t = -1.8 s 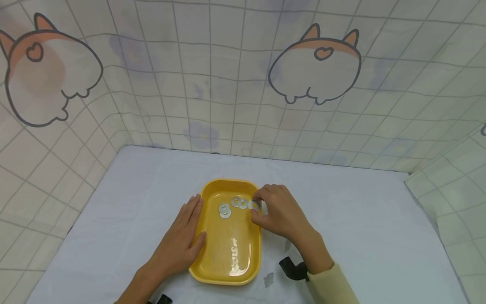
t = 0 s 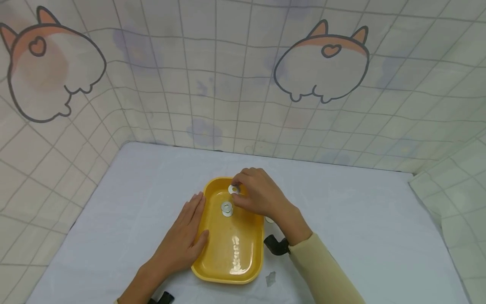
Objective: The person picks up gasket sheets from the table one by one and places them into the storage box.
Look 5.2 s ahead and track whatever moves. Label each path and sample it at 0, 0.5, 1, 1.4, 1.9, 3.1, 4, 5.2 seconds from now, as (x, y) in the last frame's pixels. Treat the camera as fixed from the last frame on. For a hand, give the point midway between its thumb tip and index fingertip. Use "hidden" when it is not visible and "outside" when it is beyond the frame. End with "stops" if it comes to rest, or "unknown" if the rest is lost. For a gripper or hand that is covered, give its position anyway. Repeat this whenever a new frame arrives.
silver metal washer: (234, 190) (227, 187) (225, 185) (225, 209) stops
right hand: (233, 189) (226, 187) (226, 186) (226, 184) (242, 186) (269, 197) (277, 204) (270, 214)

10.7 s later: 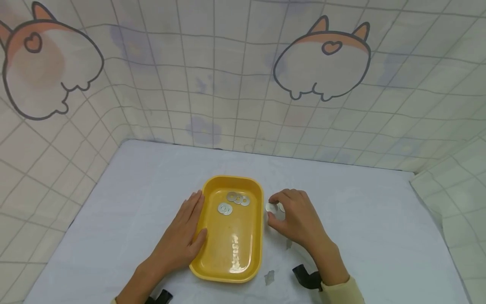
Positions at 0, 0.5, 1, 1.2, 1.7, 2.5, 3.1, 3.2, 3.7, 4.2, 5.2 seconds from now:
silver metal washer: (271, 208) (265, 207) (257, 206) (253, 206) (246, 205) (247, 204) (241, 204) (241, 204) (239, 216) stops
right hand: (269, 206) (262, 206) (255, 205) (252, 205) (245, 204) (245, 204) (240, 204) (240, 204) (239, 204) (254, 199) (273, 203)

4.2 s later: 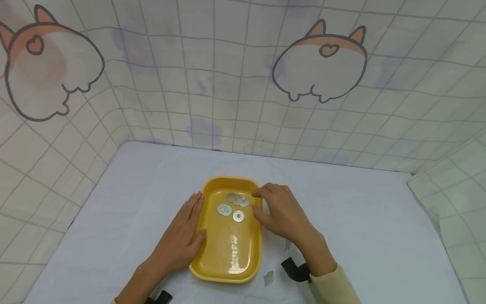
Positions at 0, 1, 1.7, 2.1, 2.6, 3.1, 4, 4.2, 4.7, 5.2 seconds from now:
right hand: (253, 200) (272, 203) (283, 205) (284, 207) (288, 211) (291, 213) (293, 215) stops

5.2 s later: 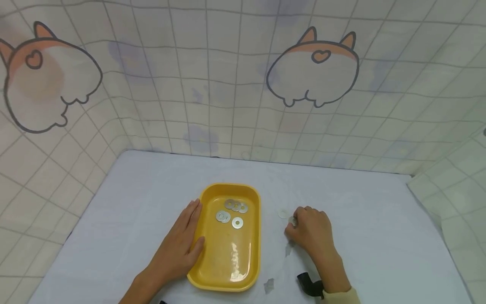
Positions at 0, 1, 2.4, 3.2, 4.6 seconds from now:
silver metal washer: (292, 221) (292, 221) (285, 217) (277, 212) (257, 207)
right hand: (293, 220) (291, 219) (282, 215) (273, 211) (256, 206)

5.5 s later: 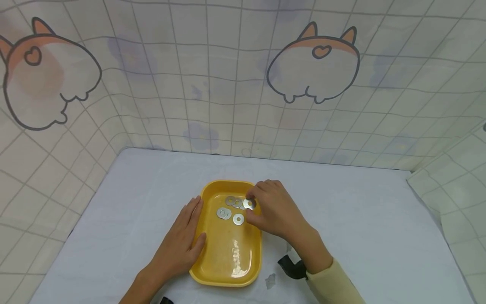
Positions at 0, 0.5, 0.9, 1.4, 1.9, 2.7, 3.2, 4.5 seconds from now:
silver metal washer: (249, 203) (240, 205) (233, 208) (230, 211) (229, 225) stops
right hand: (248, 204) (239, 206) (232, 207) (228, 210) (234, 208) (265, 202) (275, 205) (278, 210)

